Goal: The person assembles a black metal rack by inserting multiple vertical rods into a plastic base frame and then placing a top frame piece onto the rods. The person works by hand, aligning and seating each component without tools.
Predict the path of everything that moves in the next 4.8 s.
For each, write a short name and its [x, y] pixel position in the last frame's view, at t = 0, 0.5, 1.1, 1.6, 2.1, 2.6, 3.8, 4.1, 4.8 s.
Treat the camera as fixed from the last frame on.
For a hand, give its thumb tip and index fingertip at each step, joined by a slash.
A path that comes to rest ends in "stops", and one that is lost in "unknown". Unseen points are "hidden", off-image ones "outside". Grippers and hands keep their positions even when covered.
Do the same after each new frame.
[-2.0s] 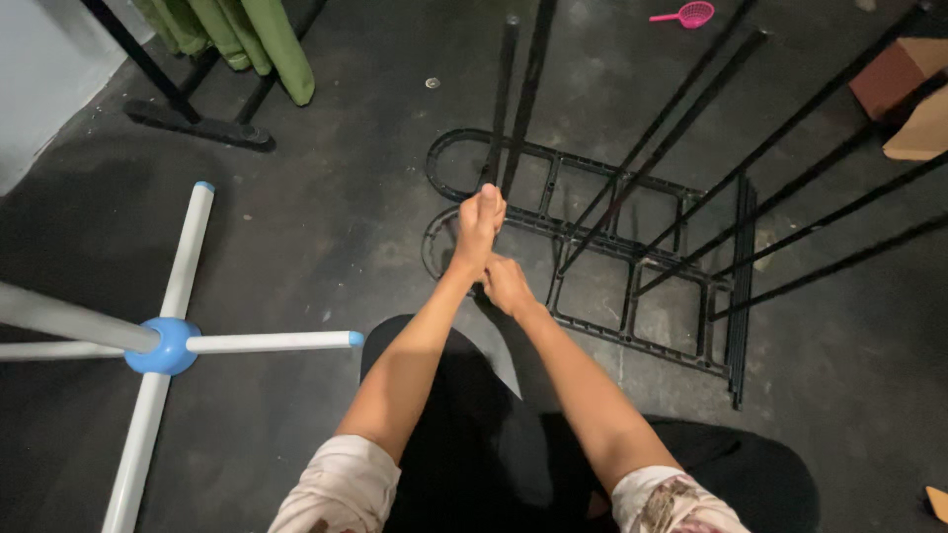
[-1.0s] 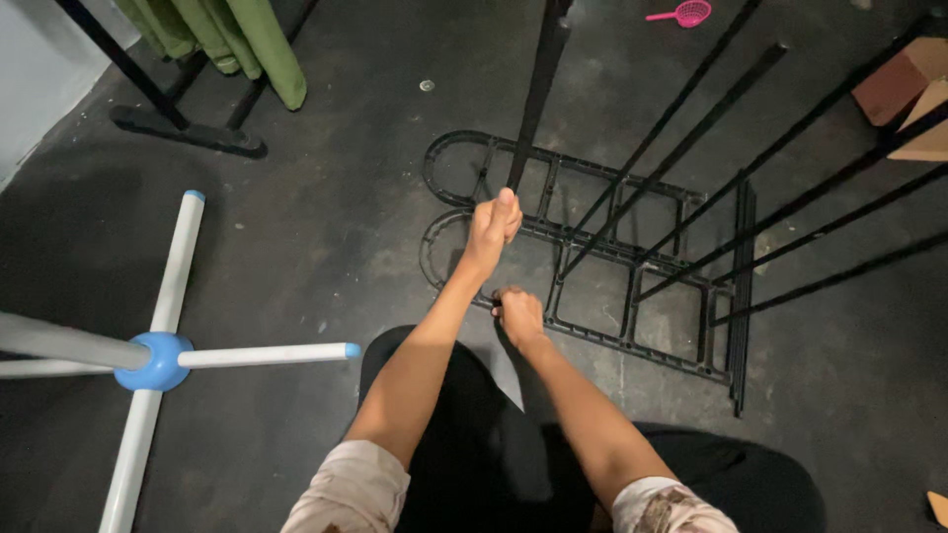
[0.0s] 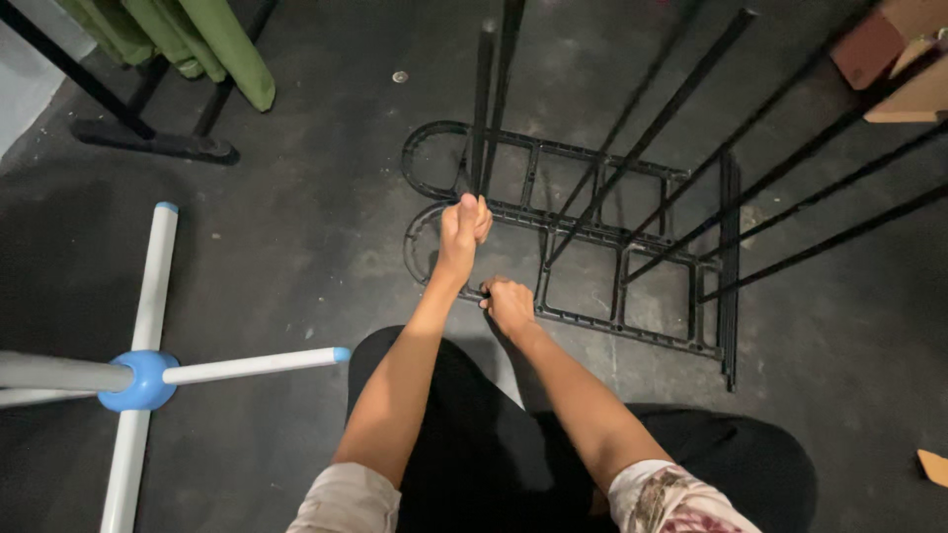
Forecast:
black metal rod: hidden hidden hidden [744, 258] [769, 266] [778, 230] [608, 178] [608, 178] [615, 203]
left hand: [465, 198]/[473, 231] [488, 213]/[460, 199] [577, 279]/[553, 259] [656, 344]/[661, 328] [659, 350]/[661, 333] [698, 278]/[705, 252] [591, 275]/[592, 265] [590, 279]/[590, 270] [609, 212]/[612, 249]
right hand: [485, 301]/[485, 290] [536, 316]/[532, 294] [719, 322]/[720, 312] [732, 352]/[755, 345] [736, 324]/[734, 317] [690, 312]/[695, 301] [564, 303]/[564, 292] [560, 305]/[560, 293] [555, 304]/[554, 295]

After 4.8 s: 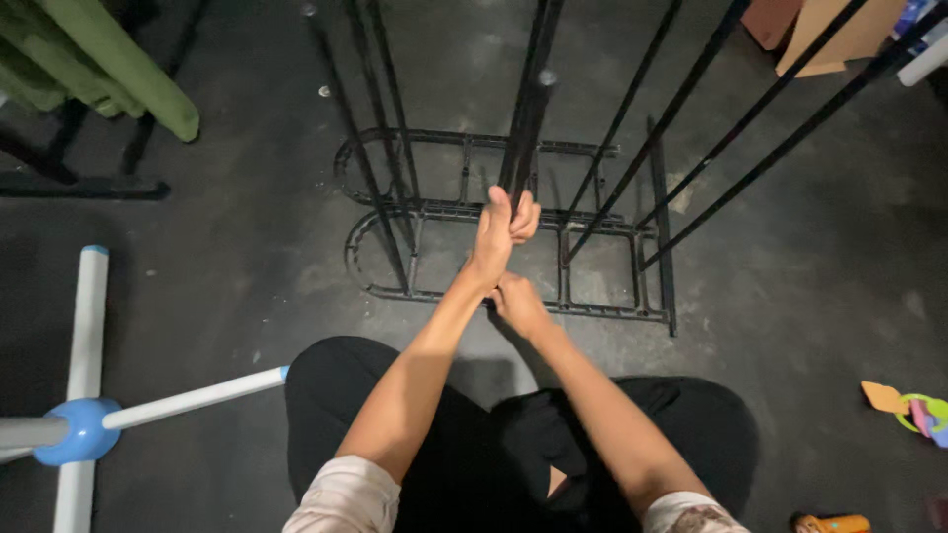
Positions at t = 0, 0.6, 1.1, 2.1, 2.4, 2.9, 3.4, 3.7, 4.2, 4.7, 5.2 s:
black metal rod: [520, 185] [502, 145] [538, 226] [510, 150] [520, 157] [518, 192] [519, 166] [527, 182] [527, 184] [510, 164] [501, 171]
left hand: [493, 193]/[513, 229] [489, 150]/[498, 197] [520, 229]/[517, 263] [493, 178]/[515, 194] [480, 298]/[484, 275] [482, 305]/[477, 294] [482, 306]/[478, 295] [480, 304]/[477, 294] [483, 303]/[479, 292] [471, 302]/[474, 283] [511, 320]/[493, 301]
right hand: [489, 292]/[487, 283] [484, 292]/[490, 285] [503, 299]/[501, 299] [485, 286]/[493, 282] [489, 283]/[494, 278] [488, 289]/[492, 285] [488, 285]/[494, 284] [488, 288]/[491, 284] [494, 288]/[493, 282] [482, 287]/[488, 277] [617, 271]/[619, 265]

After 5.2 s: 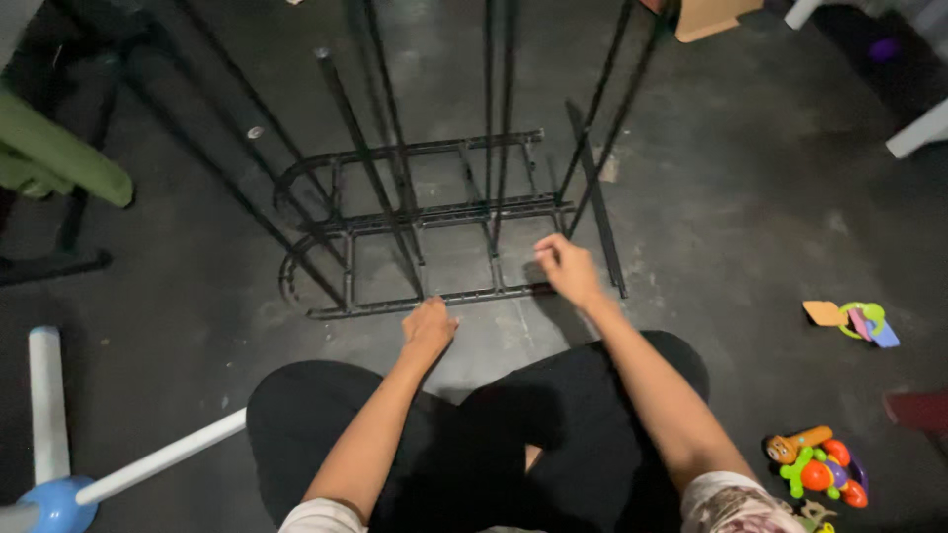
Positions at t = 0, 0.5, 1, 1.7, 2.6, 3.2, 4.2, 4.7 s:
black metal rod: hidden [601, 188] [607, 202] [590, 174] [516, 169] [512, 188] [510, 148] [505, 192]
left hand: [457, 321]/[437, 307] [497, 312]/[493, 292] [484, 316]/[494, 294] [515, 255]/[512, 240] [513, 254]/[512, 244] [530, 265]/[527, 239] [501, 145]/[502, 181] [496, 195]/[501, 232]
right hand: [540, 252]/[542, 246] [609, 273]/[625, 255] [603, 260]/[604, 249] [543, 263]/[545, 248] [512, 293]/[504, 278] [488, 260]/[484, 263] [491, 250]/[491, 275] [487, 265]/[481, 267]

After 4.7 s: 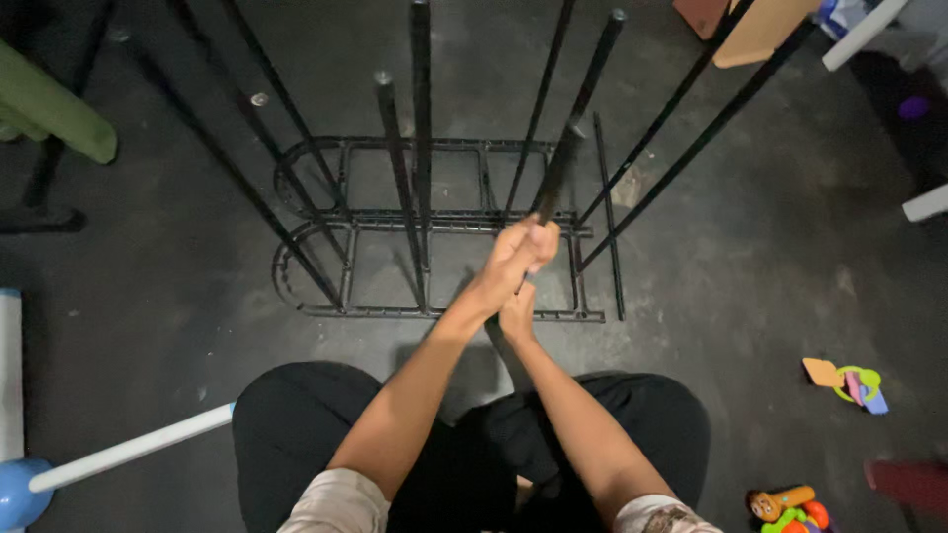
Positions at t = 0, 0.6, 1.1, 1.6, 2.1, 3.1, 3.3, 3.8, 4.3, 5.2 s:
black metal rod: [541, 215] [588, 227] [580, 214] [582, 206] [589, 205] [613, 226] stops
black metal rod: [609, 216] [609, 216] [609, 216] [609, 216] [609, 216] [613, 219] [623, 210] [669, 195] [650, 190] [642, 198]
left hand: [540, 226]/[536, 261] [489, 325]/[490, 315] [487, 323]/[488, 313] [487, 315]/[488, 307] [486, 316]/[488, 307] [492, 317]/[494, 309] [508, 324]/[509, 320] [553, 343]/[556, 329] [566, 326]/[569, 309] [667, 247]/[662, 235]
right hand: [502, 279]/[495, 278] [521, 275]/[518, 302] [518, 272]/[514, 297] [518, 266]/[515, 290] [512, 266]/[514, 291] [609, 276]/[607, 279] [617, 270]/[612, 263] [596, 293]/[607, 280] [587, 308]/[599, 288] [585, 311]/[590, 297]

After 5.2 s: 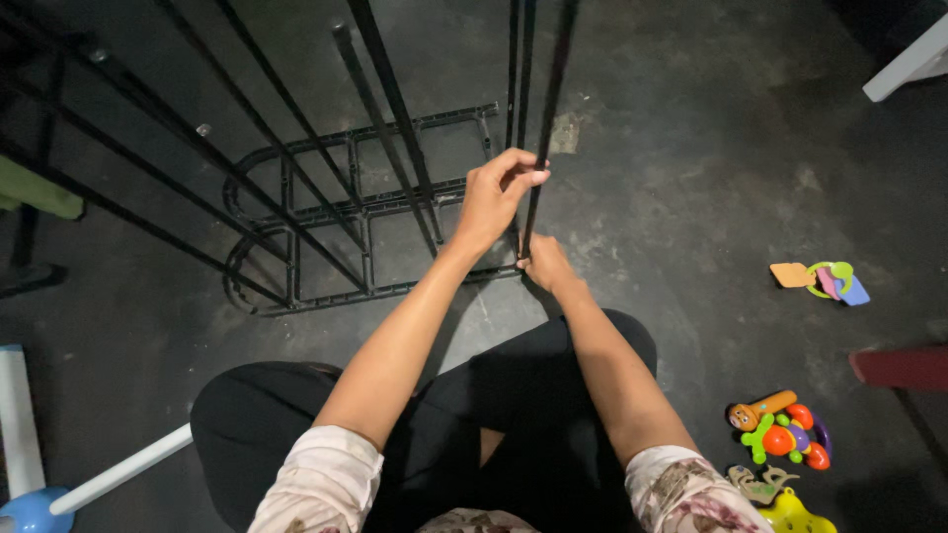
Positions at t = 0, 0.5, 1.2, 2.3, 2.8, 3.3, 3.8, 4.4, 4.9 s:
black metal rod: [545, 136] [546, 136] [567, 146] [587, 161] [579, 141] [590, 169] [564, 152] [568, 147] [551, 122]
left hand: [542, 175]/[539, 165] [542, 175]/[544, 165] [571, 132]/[566, 169] [504, 290]/[507, 271] [501, 290]/[507, 276] [503, 286]/[505, 273] [497, 285]/[499, 271] [497, 284]/[499, 270] [489, 279]/[491, 262]
right hand: [521, 262]/[523, 248] [523, 252]/[531, 234] [524, 235]/[517, 246] [533, 229]/[530, 253] [532, 228]/[531, 250] [533, 230]/[532, 256] [523, 230]/[520, 250] [521, 227]/[521, 250] [530, 236]/[512, 205]

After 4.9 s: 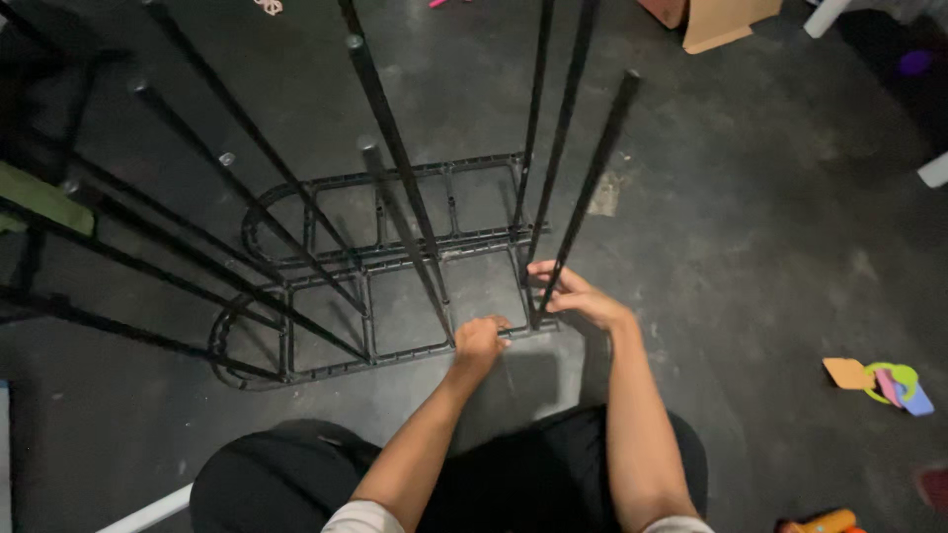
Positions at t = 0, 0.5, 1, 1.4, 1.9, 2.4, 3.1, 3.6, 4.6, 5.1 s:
black metal rod: [585, 200] [578, 240] stops
black plastic arched ladder frame: [388, 212] [388, 215] [416, 209] [487, 172] [561, 99] outside outside outside [99, 30] [168, 62]
left hand: [506, 344]/[508, 326] [503, 340]/[508, 325] [501, 349]/[504, 334] [513, 351]/[520, 338] [540, 283]/[531, 259] [550, 128]/[522, 77] outside outside [316, 183]/[242, 102] [348, 194]/[318, 133]
right hand: [553, 307]/[535, 271] [539, 244]/[524, 221] [561, 243]/[561, 230] [608, 241]/[608, 226] [685, 249]/[690, 238] [803, 194]/[815, 168] [866, 146]/[854, 142] [864, 187]/[927, 140] [614, 191]/[615, 142] [620, 189]/[624, 147]

